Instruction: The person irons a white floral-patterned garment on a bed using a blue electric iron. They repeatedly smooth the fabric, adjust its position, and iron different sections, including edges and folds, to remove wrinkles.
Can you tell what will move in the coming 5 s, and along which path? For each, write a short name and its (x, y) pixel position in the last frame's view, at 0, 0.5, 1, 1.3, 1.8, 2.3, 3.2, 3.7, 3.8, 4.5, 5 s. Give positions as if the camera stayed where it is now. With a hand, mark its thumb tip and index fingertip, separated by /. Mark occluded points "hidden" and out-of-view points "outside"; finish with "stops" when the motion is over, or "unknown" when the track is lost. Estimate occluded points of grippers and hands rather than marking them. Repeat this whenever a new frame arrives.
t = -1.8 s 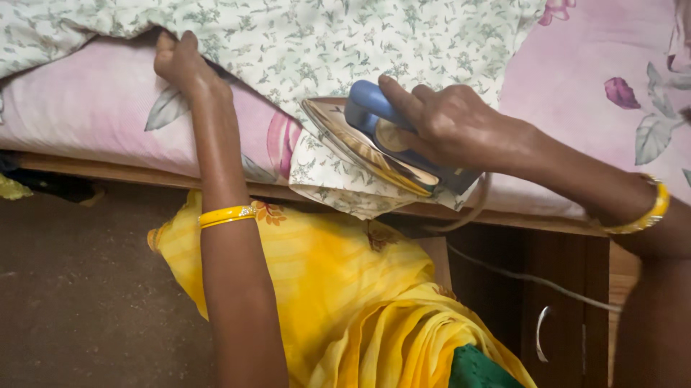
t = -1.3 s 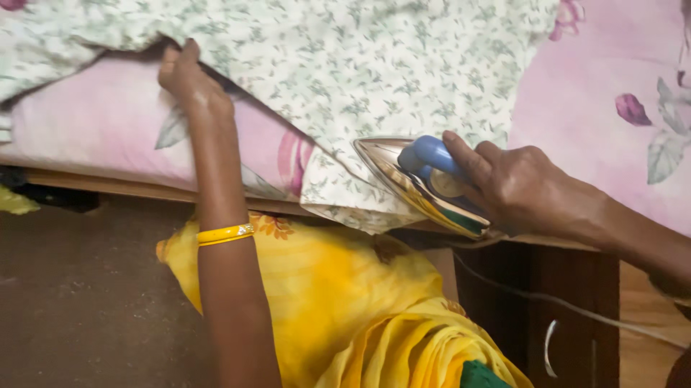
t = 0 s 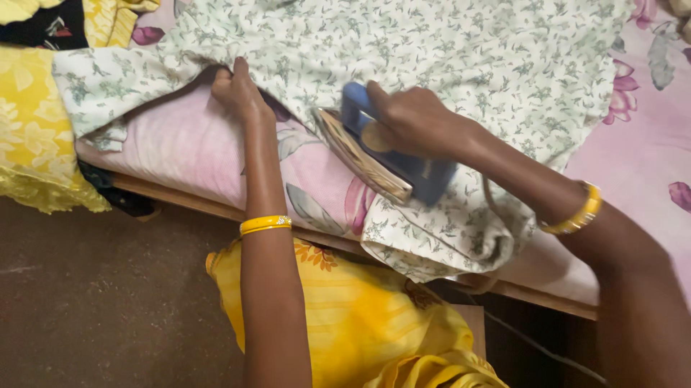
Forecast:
blue electric iron: (387, 149) (368, 120) (340, 111) (336, 108) (332, 106) (432, 149) (499, 157) (534, 153) (517, 135) (574, 172) (572, 128)
white floral-patterned garment: (373, 70) (370, 55) (376, 44) (382, 48) (384, 52) (367, 75) (403, 81) stops
left hand: (242, 58)/(242, 70) (230, 53)/(236, 60) (223, 55)/(217, 47) (220, 55)/(214, 48) (216, 53)/(214, 51) (208, 62)/(198, 53) (421, 188)/(407, 131) (421, 188)/(416, 135) (421, 189)/(415, 138) (475, 173)/(450, 123) (527, 205)/(515, 148)
right hand: (378, 121)/(374, 103) (360, 98)/(355, 77) (330, 84)/(327, 63) (328, 82)/(321, 61) (322, 80)/(313, 55) (428, 128)/(420, 96) (501, 136)/(499, 100) (529, 134)/(542, 108) (510, 122)/(527, 88) (570, 151)/(592, 124) (567, 107)/(598, 75)

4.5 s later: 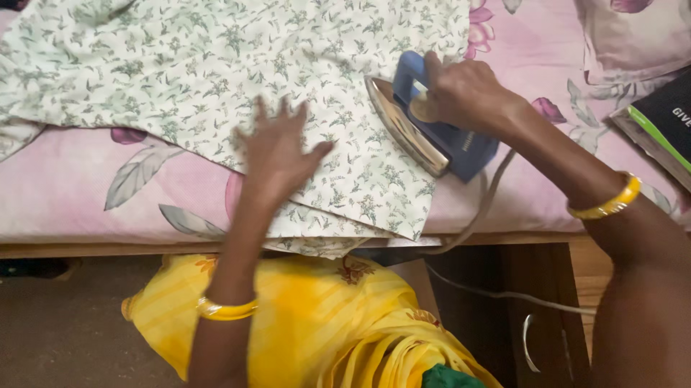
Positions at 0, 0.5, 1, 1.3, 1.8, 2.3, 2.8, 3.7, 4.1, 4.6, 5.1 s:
blue electric iron: (432, 121) (427, 78) (441, 58) (445, 60) (449, 41) (444, 86) (391, 40) (348, 38) (371, 100) (309, 61) (335, 118)
left hand: (337, 147)/(304, 101) (401, 163)/(379, 110) (402, 164)/(382, 113) (402, 165)/(382, 115) (399, 166)/(381, 116) (397, 173)/(373, 121) (398, 176)/(374, 132) (391, 170)/(378, 159) (313, 120)/(303, 102) (215, 125)/(152, 91) (129, 109)/(46, 122)
right hand: (422, 102)/(435, 71) (416, 58)/(434, 20) (437, 36)/(457, 1) (437, 44)/(457, 12) (446, 23)/outside (436, 72)/(449, 41) (384, 21)/outside (341, 20)/outside (356, 87)/(366, 57) (296, 43)/(301, 14) (318, 103)/(324, 83)

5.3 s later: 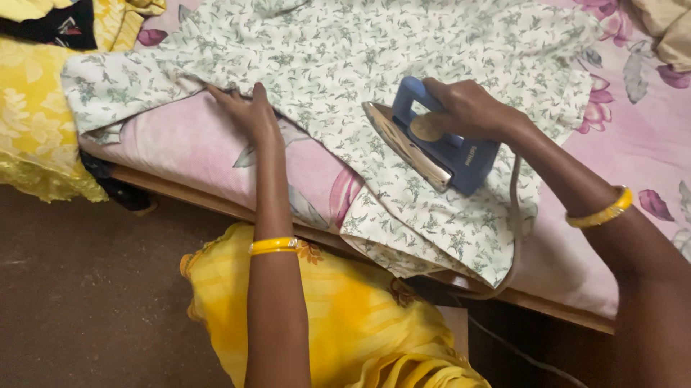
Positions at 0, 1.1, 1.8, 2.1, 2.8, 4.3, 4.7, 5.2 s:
blue electric iron: (432, 138) (340, 106) (332, 118) (282, 92) (272, 81) (366, 132) (304, 86) (427, 148)
white floral-patterned garment: (367, 84) (381, 101) (377, 76) (366, 71) (356, 60) (358, 73) (366, 71) (373, 79)
left hand: (260, 86)/(206, 88) (190, 53)/(166, 45) (166, 33)/(141, 17) (154, 38)/(129, 26) (135, 31)/(119, 21) (152, 51)/(99, 52) (192, 71)/(139, 23) (181, 74)/(120, 53)
right hand: (423, 118)/(430, 103) (333, 85)/(333, 67) (326, 94)/(315, 70) (270, 69)/(270, 52) (261, 62)/(255, 40) (353, 111)/(355, 96) (295, 66)/(292, 41) (420, 129)/(423, 110)

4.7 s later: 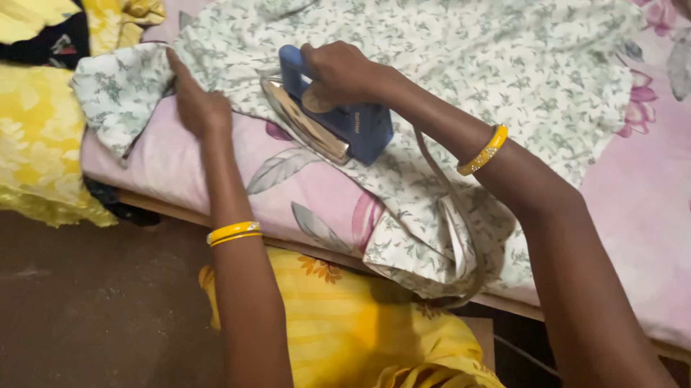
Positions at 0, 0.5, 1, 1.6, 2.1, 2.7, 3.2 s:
blue electric iron: (327, 110) (464, 180) (418, 131) (493, 166) (445, 127) (484, 131) (526, 155)
left hand: (212, 94)/(158, 51) (201, 97)/(140, 82) (370, 129)/(331, 85) (355, 151)/(344, 118) (352, 153)/(347, 119) (351, 158)/(348, 126) (351, 157)/(346, 125)
right hand: (317, 89)/(313, 63) (457, 159)/(460, 137) (410, 112)/(418, 81) (488, 152)/(494, 114) (437, 114)/(449, 69) (479, 118)/(495, 78) (516, 141)/(539, 102)

